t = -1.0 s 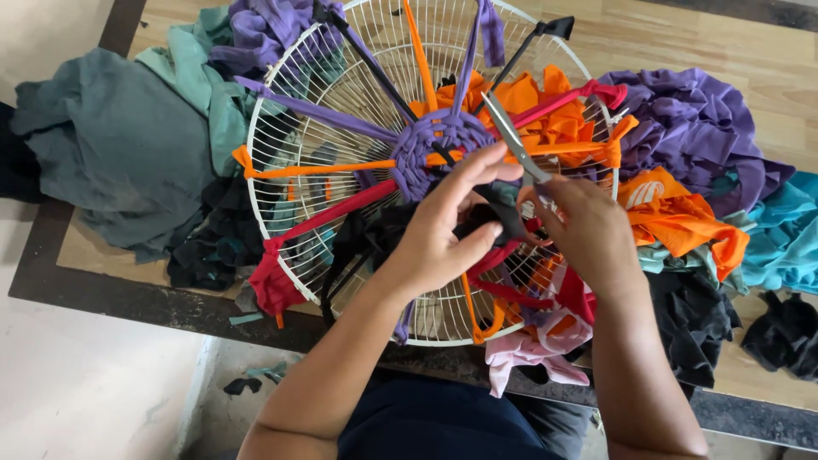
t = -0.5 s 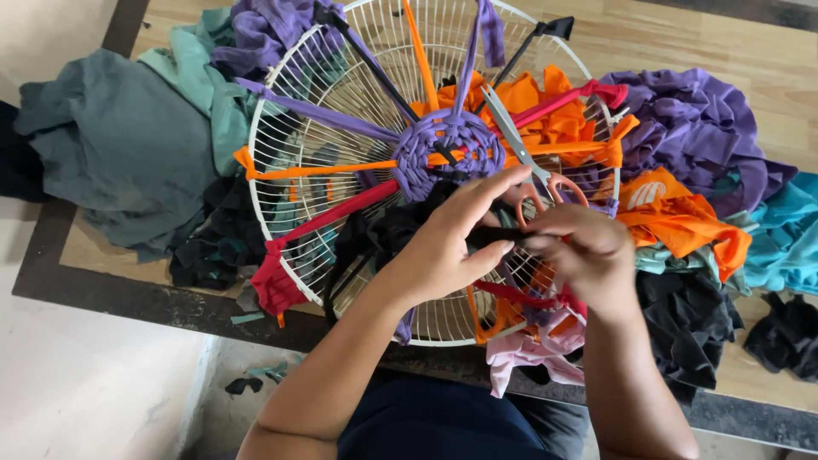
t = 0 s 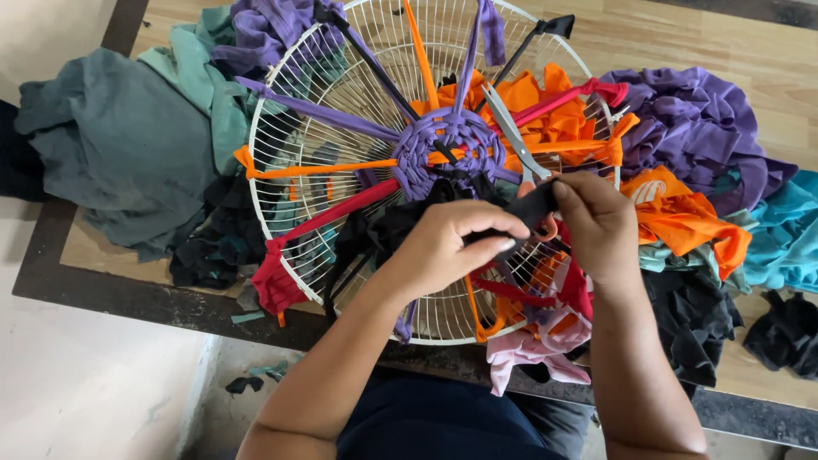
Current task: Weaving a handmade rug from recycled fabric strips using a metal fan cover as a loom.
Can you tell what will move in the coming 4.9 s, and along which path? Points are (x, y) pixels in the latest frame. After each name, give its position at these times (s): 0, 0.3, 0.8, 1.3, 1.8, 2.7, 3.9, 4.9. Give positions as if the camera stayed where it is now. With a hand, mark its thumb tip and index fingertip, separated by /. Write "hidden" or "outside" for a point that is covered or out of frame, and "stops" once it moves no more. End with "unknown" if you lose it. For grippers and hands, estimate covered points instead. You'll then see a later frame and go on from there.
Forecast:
orange-handled scissors: (532, 166) (528, 171) (566, 222) (555, 245) (550, 242) (560, 245) (580, 254) (589, 249)
black fabric strip: (511, 217) (480, 220) (444, 190) (444, 190) (446, 180) (453, 183) (457, 210) (460, 212)
left hand: (508, 246)/(520, 232) (492, 226)/(502, 187) (453, 178)/(438, 132) (452, 179)/(435, 131) (461, 181)/(447, 133) (471, 192)/(471, 143) (474, 223)/(491, 177) (474, 217)/(480, 180)
right hand: (561, 186)/(556, 179) (530, 212)/(540, 180) (570, 263)/(566, 203) (570, 277)/(551, 235) (566, 268)/(548, 233) (581, 281)/(563, 237) (607, 282)/(586, 247) (613, 288)/(593, 239)

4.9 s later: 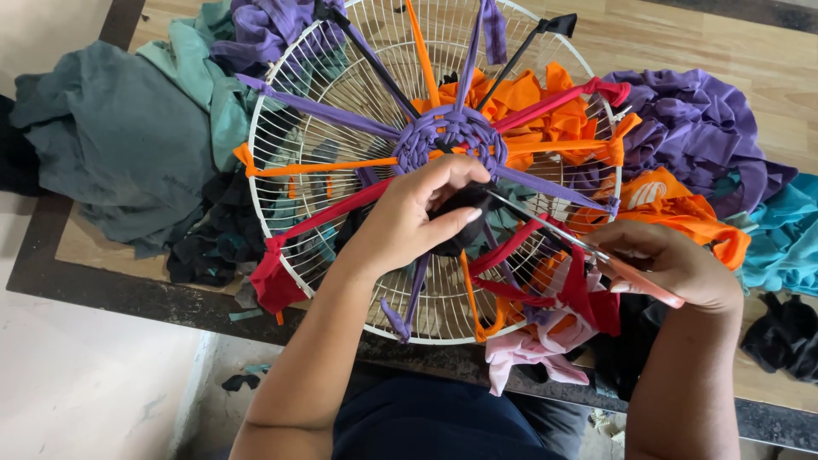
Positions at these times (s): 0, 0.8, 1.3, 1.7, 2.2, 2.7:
black fabric strip: (463, 212) (459, 221) (457, 215) (467, 227) (471, 229) (472, 233)
left hand: (477, 217)/(484, 181) (466, 225)/(486, 198) (466, 224)/(485, 188) (475, 238)/(497, 198) (474, 241)/(502, 206) (478, 249)/(508, 217)

